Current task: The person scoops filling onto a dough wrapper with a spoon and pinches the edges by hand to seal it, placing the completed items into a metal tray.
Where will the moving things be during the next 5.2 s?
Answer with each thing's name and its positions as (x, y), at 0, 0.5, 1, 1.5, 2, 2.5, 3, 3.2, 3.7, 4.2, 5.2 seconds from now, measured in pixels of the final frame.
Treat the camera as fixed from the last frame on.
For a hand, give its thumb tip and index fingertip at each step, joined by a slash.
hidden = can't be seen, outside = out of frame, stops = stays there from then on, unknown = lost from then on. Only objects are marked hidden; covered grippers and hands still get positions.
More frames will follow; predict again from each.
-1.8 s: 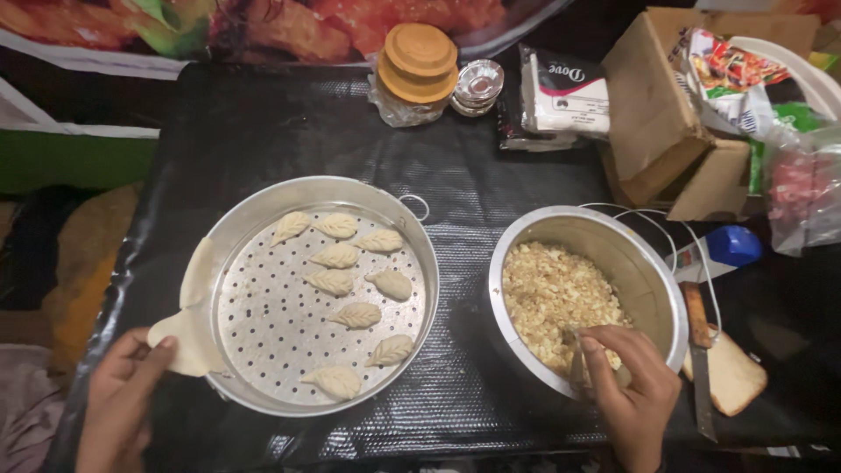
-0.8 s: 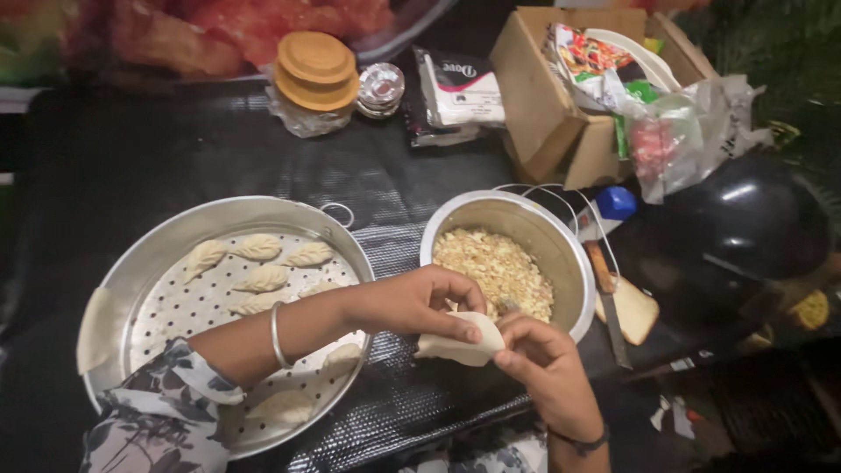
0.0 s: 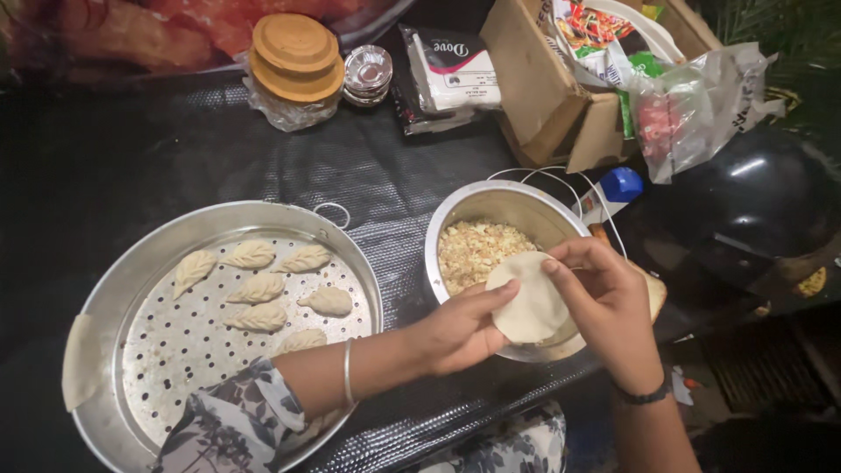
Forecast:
round dough wrapper (dumpling): (528, 297) (512, 238) (480, 219) (486, 214) (475, 212) (522, 264) (517, 261) (515, 260) (493, 239) (495, 240) (506, 253)
metal spoon: (511, 333) (515, 334) (524, 263) (517, 258) (564, 262) (586, 253) (544, 264) (546, 265) (559, 298) (578, 319) (537, 254)
left hand: (508, 278)/(539, 278) (508, 222)/(521, 220) (466, 200)/(485, 196) (473, 201)/(489, 193) (456, 195)/(477, 188) (501, 237)/(529, 238) (501, 234)/(534, 239) (500, 230)/(534, 239) (481, 217)/(506, 219) (487, 222)/(506, 218) (488, 221)/(526, 228)
right hand: (547, 265)/(548, 257) (525, 333)/(505, 316) (525, 266)/(513, 273) (530, 265)/(511, 266) (594, 266)/(572, 262) (618, 269)/(603, 254) (556, 327)/(544, 299) (565, 326)/(558, 301) (573, 316)/(564, 304) (607, 320)/(586, 318) (560, 309)/(557, 290)

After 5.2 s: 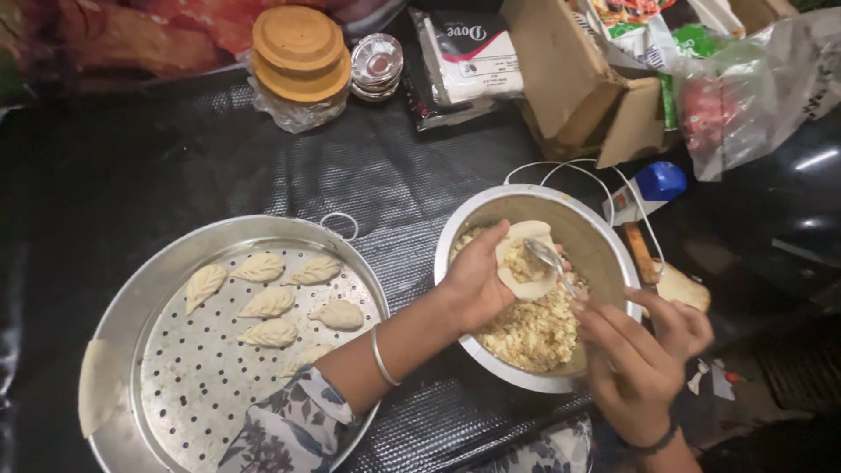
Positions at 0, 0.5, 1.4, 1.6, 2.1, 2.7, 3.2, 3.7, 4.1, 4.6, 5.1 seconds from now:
round dough wrapper (dumpling): (526, 260) (527, 264) (549, 290) (545, 290) (550, 299) (550, 301) (555, 308) (551, 305) (554, 307) (557, 305) (559, 300)
metal spoon: (559, 271) (513, 333) hidden hidden hidden hidden hidden hidden hidden hidden hidden
left hand: (505, 224)/(547, 233) (511, 228)/(552, 237) (548, 282)/(563, 274) (549, 284)/(563, 275) (560, 297)/(572, 282) (557, 314)/(563, 285) (554, 317)/(571, 295) (550, 297)/(567, 286) (541, 307)/(572, 291) (543, 312)/(574, 282) (547, 310)/(568, 274)
right hand: (584, 329)/(581, 310) (599, 339)/(585, 306) (597, 302)/(593, 285) (591, 321)/(583, 292) (587, 326)/(587, 306) (591, 323)/(588, 305) (577, 323)/(575, 302) (570, 335)/(573, 305) (587, 325)/(580, 305) (573, 316)/(575, 300) (575, 332)/(560, 306)

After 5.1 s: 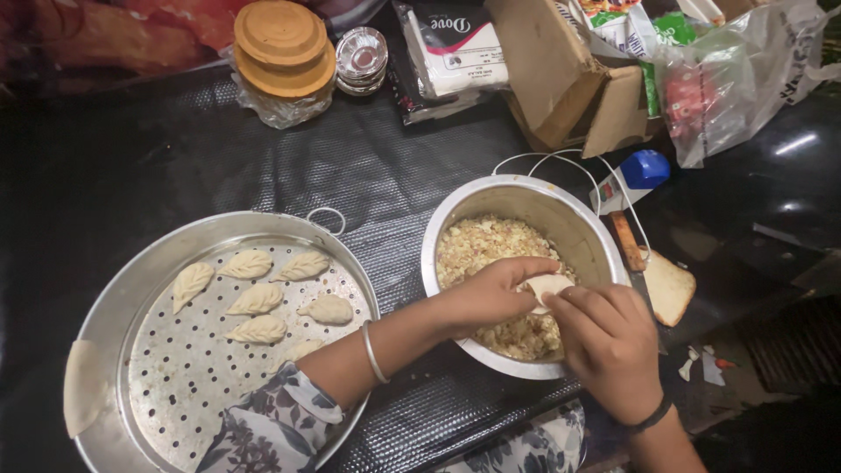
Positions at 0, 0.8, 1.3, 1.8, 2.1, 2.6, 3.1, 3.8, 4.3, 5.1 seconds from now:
round dough wrapper (dumpling): (548, 289) (546, 280) (534, 285) (499, 295) (501, 303) (500, 288) (500, 294) (495, 279) (507, 287) (463, 349)
left hand: (537, 301)/(558, 264) (531, 293)/(546, 248) (519, 241)/(548, 260) (491, 224)/(537, 243) (501, 223)/(551, 236) (483, 222)/(530, 238) (496, 215)/(545, 240) (472, 211)/(522, 230) (468, 207)/(532, 232) (471, 314)/(485, 314)
right hand: (564, 320)/(548, 294) (549, 317)/(538, 285) (560, 293)/(564, 278) (506, 320)/(501, 305) (508, 318)/(511, 298) (496, 325)/(489, 295) (503, 310)/(502, 292) (464, 333)/(477, 281) (488, 365)/(484, 301) (510, 345)/(527, 309)

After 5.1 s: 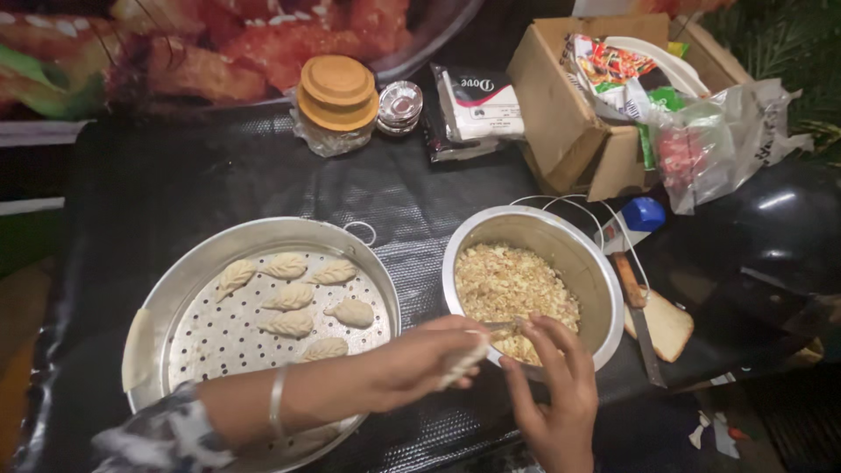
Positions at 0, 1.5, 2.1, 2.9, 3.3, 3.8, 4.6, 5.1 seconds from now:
round dough wrapper (dumpling): (465, 361) (301, 404) (301, 404) (301, 404) (301, 404) hidden hidden hidden
round dough wrapper (dumpling): (138, 349) hidden (128, 360) (95, 328) (395, 336) (544, 363) (496, 260) (498, 248)
metal spoon: (497, 327) (497, 327) (497, 327) (497, 327) (497, 327) (490, 331) (481, 336) (540, 300)
left hand: (475, 336)/(488, 338) (179, 334)/(162, 294) (112, 341)/(127, 341) (96, 303)/(85, 286) (417, 321)/(426, 291) (504, 257)/(543, 291) (495, 241)/(513, 244) (496, 225)/(511, 232)
right hand: (509, 363)/(526, 327) (508, 374)/(507, 365) (511, 368)/(514, 358) (510, 370)/(512, 365) (493, 372)/(501, 326) (538, 364)/(539, 323) (498, 359)/(488, 329) (541, 303)/(535, 299)

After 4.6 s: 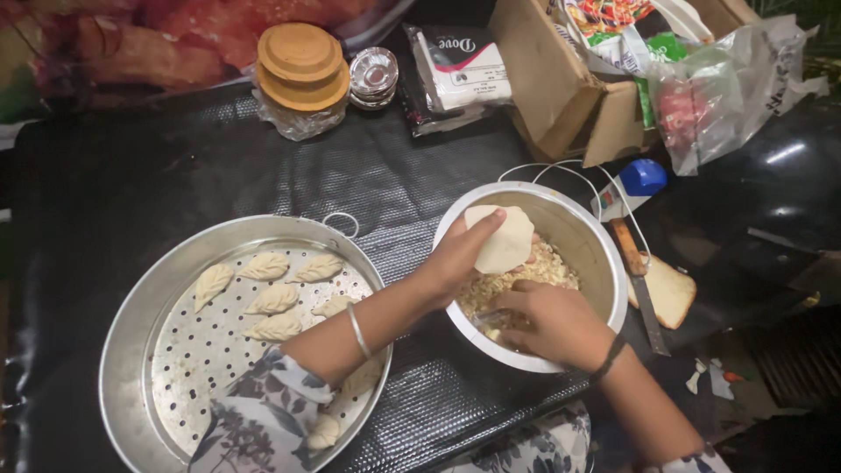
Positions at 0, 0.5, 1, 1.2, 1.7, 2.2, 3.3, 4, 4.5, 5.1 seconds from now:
round dough wrapper (dumpling): (501, 238) (501, 223) (498, 225) (495, 218) (530, 262) (530, 261) (521, 268) (525, 270) (522, 271) (520, 285)
metal spoon: (489, 317) (547, 273) (529, 282) (544, 279) (616, 266) (558, 273) (569, 348) (580, 275) (579, 283) (552, 351)
left hand: (498, 215)/(516, 216) (496, 197)/(512, 202) (492, 199)/(507, 201) (483, 194)/(498, 194) (509, 230)/(538, 232) (507, 230)/(545, 235) (512, 241)/(538, 246) (503, 242)/(535, 243) (502, 239)/(540, 242) (511, 251)/(542, 261)
right hand: (507, 338)/(494, 308) (548, 275)/(541, 271) (526, 283)/(509, 284) (543, 280)/(524, 279) (628, 262)/(608, 251) (577, 318)/(568, 293) (579, 350)/(566, 352) (594, 300)/(592, 277) (595, 316)/(601, 298) (572, 329)/(580, 288)

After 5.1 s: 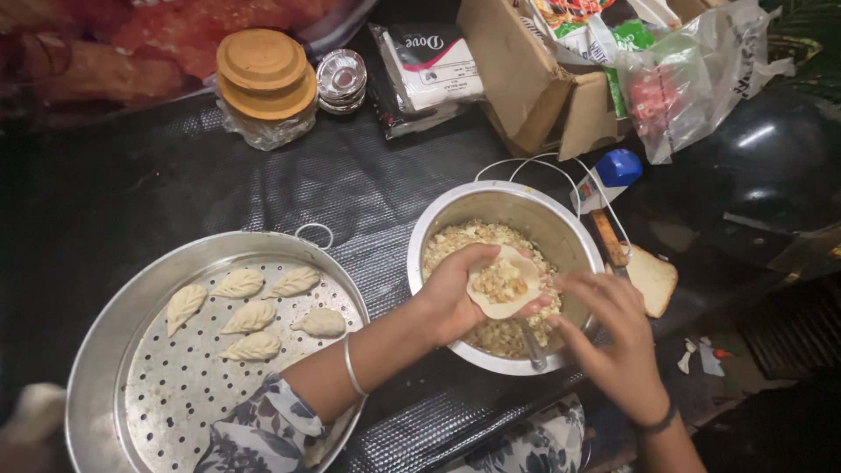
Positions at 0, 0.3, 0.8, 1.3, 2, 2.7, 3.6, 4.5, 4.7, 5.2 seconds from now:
round dough wrapper (dumpling): (503, 281) (511, 297) (524, 293) (522, 296) (523, 297) (526, 304) (535, 313) (536, 307) (532, 295) (527, 292)
left hand: (492, 248)/(524, 256) (504, 262)/(540, 276) (528, 292)/(539, 282) (531, 293)/(541, 280) (534, 298)/(537, 283) (535, 306)/(547, 291) (525, 314)/(551, 299) (530, 310)/(552, 282) (517, 310)/(538, 272) (530, 277)/(544, 267)
right hand: (555, 324)/(561, 283) (546, 316)/(545, 279) (560, 302)/(561, 292) (559, 327)/(550, 305) (566, 321)/(562, 301) (553, 315)/(554, 300) (543, 323)/(551, 302) (544, 317)/(544, 289) (545, 315)/(540, 301) (534, 317)/(536, 300)

